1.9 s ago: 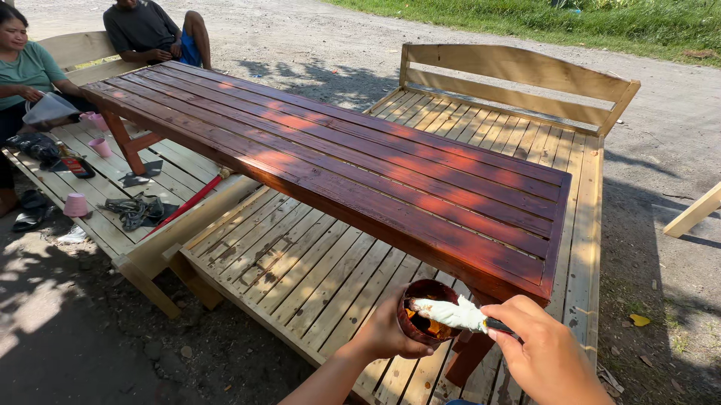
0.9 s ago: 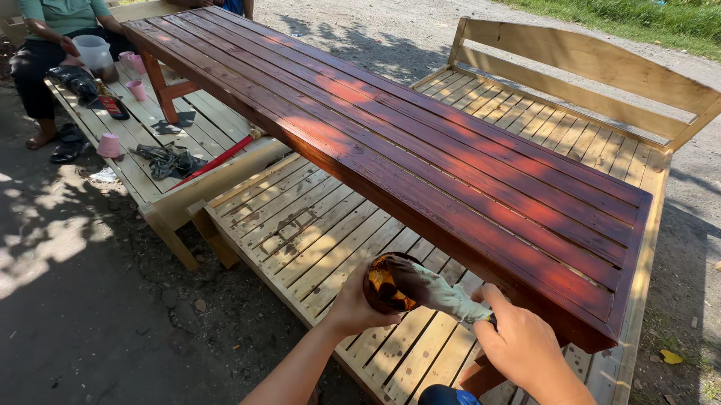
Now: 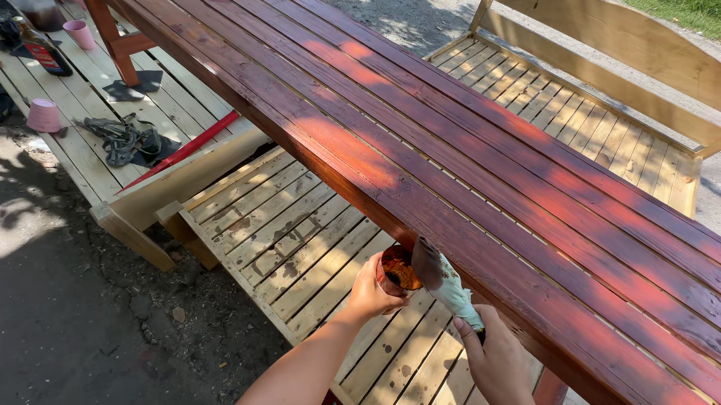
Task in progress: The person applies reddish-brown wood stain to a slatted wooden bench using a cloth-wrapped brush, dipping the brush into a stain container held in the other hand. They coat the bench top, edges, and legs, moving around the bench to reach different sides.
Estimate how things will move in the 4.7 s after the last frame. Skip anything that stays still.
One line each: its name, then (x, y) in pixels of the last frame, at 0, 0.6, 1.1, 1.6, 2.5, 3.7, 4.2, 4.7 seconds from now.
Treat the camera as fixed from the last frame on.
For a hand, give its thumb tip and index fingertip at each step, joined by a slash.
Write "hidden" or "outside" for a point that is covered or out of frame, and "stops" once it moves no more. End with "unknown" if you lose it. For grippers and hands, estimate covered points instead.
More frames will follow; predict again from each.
cloth-wrapped paintbrush: (448, 288) (406, 259) (431, 285) (331, 190) (356, 259) (370, 282) (513, 399) outside
round stain container: (400, 271) (370, 268) (381, 273) (323, 247) (324, 246) (361, 268) (480, 368) outside
left hand: (409, 301)/(389, 252) (376, 298)/(364, 249) (381, 306)/(372, 253) (326, 276)/(322, 231) (326, 277)/(315, 226) (368, 317)/(350, 239) outside/(490, 331) outside
right hand: (459, 320)/(472, 314) (413, 291)/(425, 286) (438, 317)/(453, 315) (336, 217)/(352, 215) (370, 282)/(387, 269) (379, 296)/(376, 260) outside/(523, 395) outside

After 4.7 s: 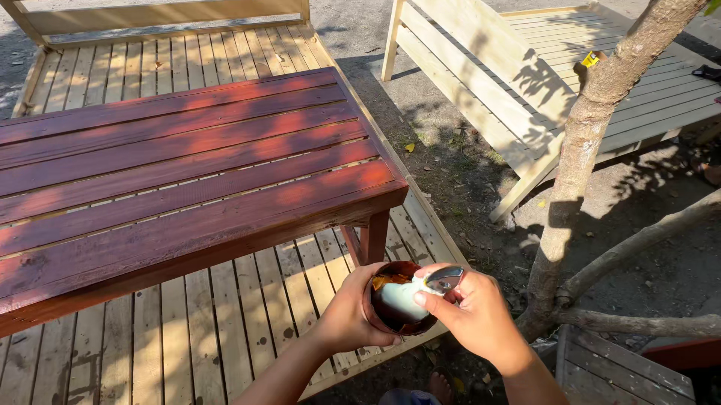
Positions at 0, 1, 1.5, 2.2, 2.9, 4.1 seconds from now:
cloth-wrapped paintbrush: (412, 295) (487, 217) (479, 189) (484, 225) (459, 223) (403, 255)
round stain container: (401, 299) (437, 235) (432, 218) (445, 225) (418, 234) (396, 253)
left hand: (397, 342)/(391, 266) (458, 262)/(418, 215) (457, 235)/(414, 202) (456, 243)/(420, 212) (435, 247)/(392, 223) (409, 267)/(379, 253)
right hand: (418, 297)/(420, 278) (511, 211)/(501, 201) (505, 175)/(494, 174) (522, 215)/(514, 206) (499, 219)/(461, 212) (421, 277)/(408, 251)

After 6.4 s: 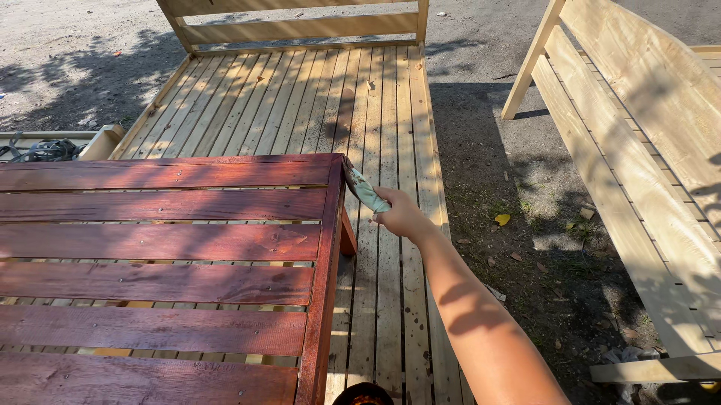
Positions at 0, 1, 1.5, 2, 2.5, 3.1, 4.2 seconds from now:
cloth-wrapped paintbrush: (366, 192) (371, 331) outside outside (329, 391) (356, 266) (361, 233)
round stain container: (364, 396) outside outside outside outside (366, 398) (367, 397)
left hand: outside/(356, 371) outside/(351, 398) outside outside outside/(343, 401) outside/(356, 362) outside/(354, 369)
right hand: (368, 216)/(366, 183) (393, 369)/(381, 323) outside outside outside/(343, 386) (359, 293)/(355, 252) (370, 266)/(363, 228)

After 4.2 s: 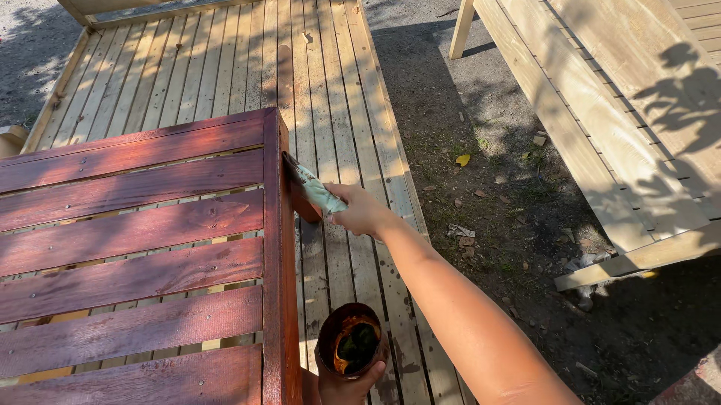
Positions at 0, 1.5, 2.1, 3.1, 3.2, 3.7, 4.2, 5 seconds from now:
cloth-wrapped paintbrush: (317, 190) outside outside outside outside outside (367, 396) (353, 391)
round stain container: (350, 342) (390, 402) outside outside outside outside outside outside
left hand: (382, 354)/(335, 321) outside/(365, 372) outside/(386, 383) outside/(387, 398) outside/(387, 400) outside outside outside
right hand: (331, 221)/(318, 186) outside outside outside outside outside (373, 383)/(377, 381) (352, 381)/(356, 380)

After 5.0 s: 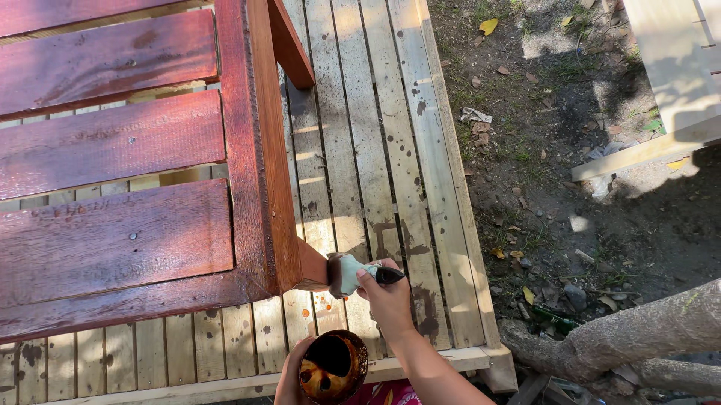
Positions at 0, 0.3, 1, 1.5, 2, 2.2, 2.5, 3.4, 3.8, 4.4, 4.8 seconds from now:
cloth-wrapped paintbrush: (358, 275) (356, 272) (359, 261) (360, 249) (365, 272) (375, 277) (363, 264) (362, 282) (360, 262) (356, 253) (362, 264)
round stain container: (332, 367) (340, 365) (356, 339) (359, 348) (346, 363) (343, 364) (339, 363) (336, 364) (339, 365) (348, 361) (343, 370)
left hand: (344, 379)/(311, 330) (348, 382)/(319, 332) (371, 367)/(331, 310) (374, 375)/(337, 314) (360, 387)/(326, 329) (358, 388)/(322, 330) (354, 390)/(318, 330) (349, 388)/(315, 330) (354, 387)/(318, 331) (362, 387)/(326, 326) (357, 393)/(323, 335)
right hand: (357, 264)/(362, 264) (371, 274)/(372, 265) (399, 250)/(381, 253) (398, 235)/(379, 238) (390, 256)/(378, 259) (391, 257)/(383, 260) (364, 247)/(369, 247) (358, 271)/(364, 271) (367, 252)/(370, 252) (394, 240)/(376, 241) (377, 254)/(376, 254)

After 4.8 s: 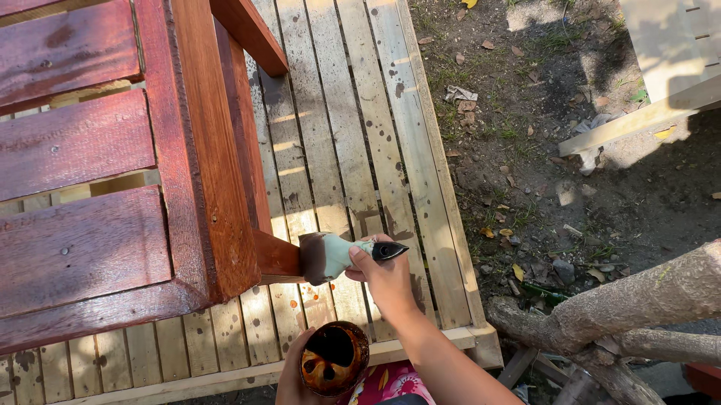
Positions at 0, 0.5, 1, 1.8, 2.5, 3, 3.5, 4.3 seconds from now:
cloth-wrapped paintbrush: (342, 254) (329, 245) (363, 260) (336, 247) (319, 239) (337, 235) (351, 272) (334, 241)
round stain container: (333, 358) (332, 354) (327, 350) (321, 353) (327, 354) (327, 354) (317, 359) (333, 353)
right hand: (356, 244)/(356, 243) (374, 238)/(354, 236) (389, 254)/(385, 253) (386, 248)/(368, 243) (365, 234)/(345, 235) (369, 231)/(357, 231) (350, 259)/(357, 258) (377, 239)/(367, 230)

